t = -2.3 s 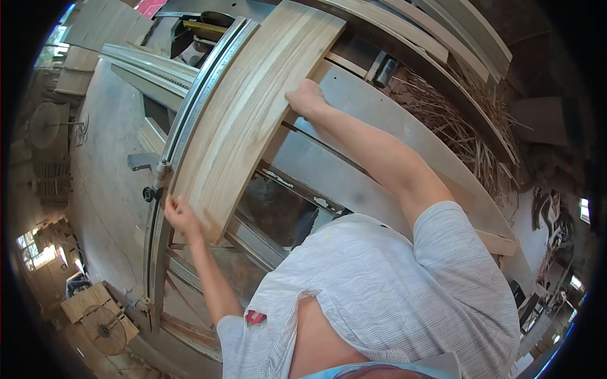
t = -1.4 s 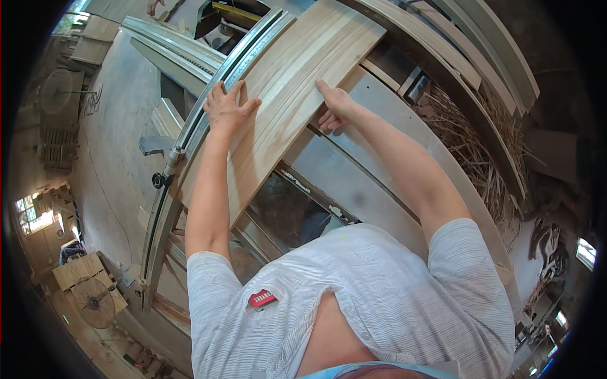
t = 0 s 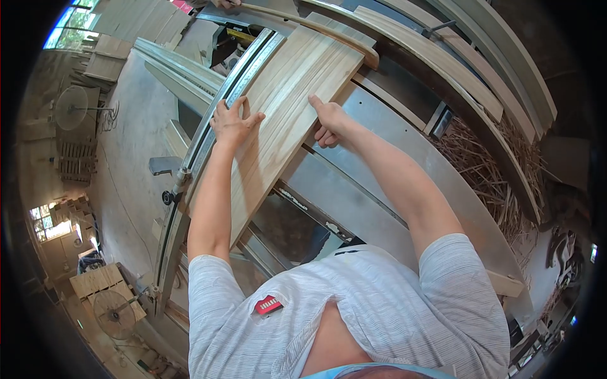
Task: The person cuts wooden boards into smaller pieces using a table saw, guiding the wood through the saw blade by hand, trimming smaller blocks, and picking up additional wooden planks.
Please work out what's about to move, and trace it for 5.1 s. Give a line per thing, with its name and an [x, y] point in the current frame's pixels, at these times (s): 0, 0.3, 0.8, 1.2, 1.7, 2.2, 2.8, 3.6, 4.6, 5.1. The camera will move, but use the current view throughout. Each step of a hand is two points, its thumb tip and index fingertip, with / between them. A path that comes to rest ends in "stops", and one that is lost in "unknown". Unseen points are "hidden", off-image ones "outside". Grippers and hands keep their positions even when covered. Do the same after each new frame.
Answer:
wide light wooden board: [273, 117] [276, 113] [278, 116] [277, 120] [264, 111] [286, 133] [263, 143] [252, 159] [281, 121] [276, 121]
sliding saw carriage with metal fence: [190, 163] [191, 164] [191, 167] [189, 167] [194, 138] [198, 170] [196, 165] stops
left hand: [262, 116]/[242, 97] [262, 115]/[242, 97] [262, 115]/[242, 96] [262, 115]/[241, 97] [246, 106]/[231, 90] [272, 126]/[254, 104] outside/[130, 378] [176, 221]/[174, 217] [214, 184]/[216, 191] [217, 191]/[219, 194]
right hand: [312, 95]/[319, 126] [314, 96]/[321, 126] [314, 97]/[322, 129] [315, 98]/[318, 127] [307, 90]/[309, 120] [325, 108]/[319, 130] [314, 96]/[323, 127] [301, 134]/[313, 139] [322, 98]/[337, 103] [320, 97]/[333, 114]

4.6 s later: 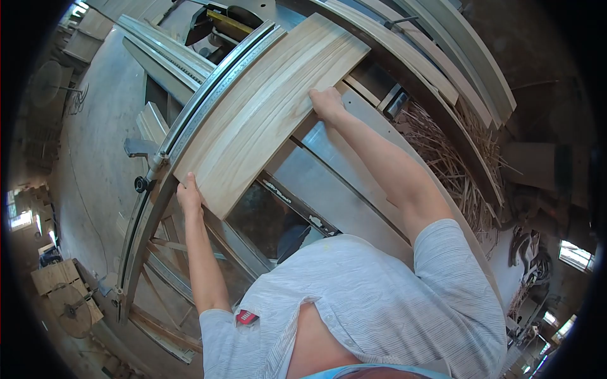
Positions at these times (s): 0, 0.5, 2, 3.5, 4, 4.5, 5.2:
wide light wooden board: [267, 110] [263, 110] [273, 97] [277, 93] [277, 95] [273, 103] [263, 114]
left hand: [191, 171]/[191, 179] [194, 178]/[194, 183] [259, 96]/[243, 75] [262, 93]/[244, 72] stops
right hand: [311, 92]/[322, 99] [311, 90]/[319, 108] [313, 82]/[313, 117] stops

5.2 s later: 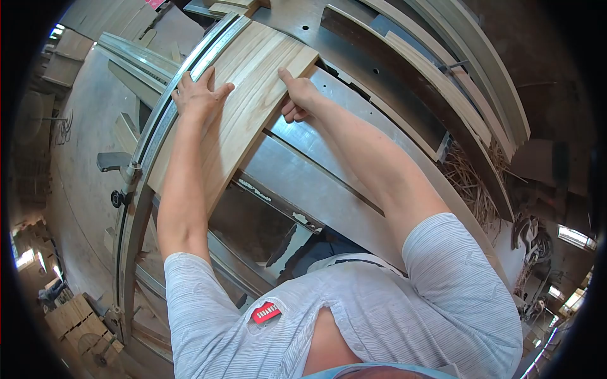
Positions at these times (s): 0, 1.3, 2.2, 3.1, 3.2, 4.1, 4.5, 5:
wide light wooden board: [231, 108] [223, 113] [248, 84] [249, 83] [249, 83] [246, 86] stops
left hand: [231, 86]/[209, 67] [158, 184]/[161, 192] [182, 141]/[179, 158] [189, 158]/[192, 162] [186, 156]/[187, 158] [178, 156]/[179, 153] [178, 155]/[181, 153] [192, 164]/[196, 167]
right hand: [282, 70]/[287, 101] [251, 119]/[266, 127] [275, 85]/[292, 88] [274, 94]/[281, 102] [274, 89]/[280, 108] [275, 71]/[286, 105] stops

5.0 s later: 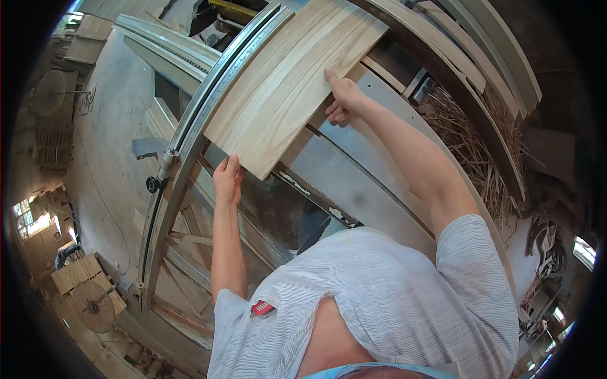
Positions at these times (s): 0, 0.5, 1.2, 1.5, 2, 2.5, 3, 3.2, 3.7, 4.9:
wide light wooden board: [290, 81] [296, 79] [298, 70] stops
left hand: [233, 154]/[236, 156] [254, 106]/[229, 84] [277, 80]/[252, 59] [278, 80]/[252, 59] unknown

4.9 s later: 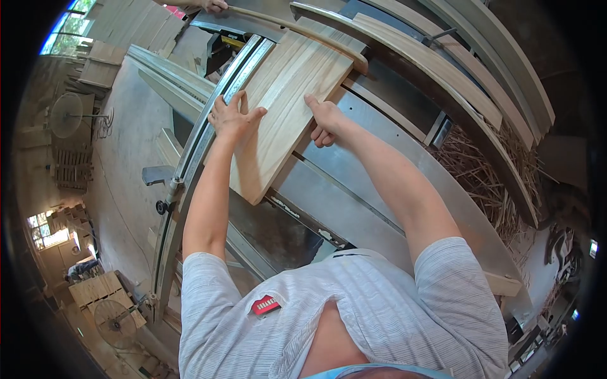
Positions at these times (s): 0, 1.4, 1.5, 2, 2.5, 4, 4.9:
wide light wooden board: [280, 103] [273, 124] [272, 124] [270, 121] [268, 120] [290, 88] [289, 88]
left hand: [264, 111]/[240, 92] [267, 113]/[241, 94] [267, 113]/[241, 94] [265, 113]/[241, 94] [217, 135]/[203, 132] [240, 129]/[238, 139] [262, 152]/[261, 150]
right hand: [308, 95]/[316, 126] [311, 100]/[317, 129] [311, 100]/[317, 128] [307, 95]/[319, 129] [306, 93]/[316, 131] [309, 99]/[328, 101] [310, 99]/[329, 102]

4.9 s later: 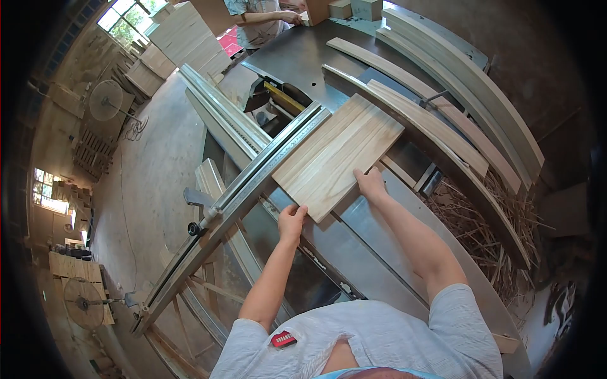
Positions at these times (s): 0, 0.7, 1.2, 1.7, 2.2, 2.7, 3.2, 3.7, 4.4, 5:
wide light wooden board: [338, 154] [339, 154] [343, 155] [341, 156] [341, 154] [341, 156] [341, 156] [340, 164] [334, 172] [333, 171]
left hand: [304, 206]/[301, 204] [296, 181]/[280, 168] [312, 173]/[297, 149] [311, 169]/[298, 147] [318, 164]/[302, 143] stops
right hand: [355, 169]/[368, 173] [355, 163]/[356, 193] stops

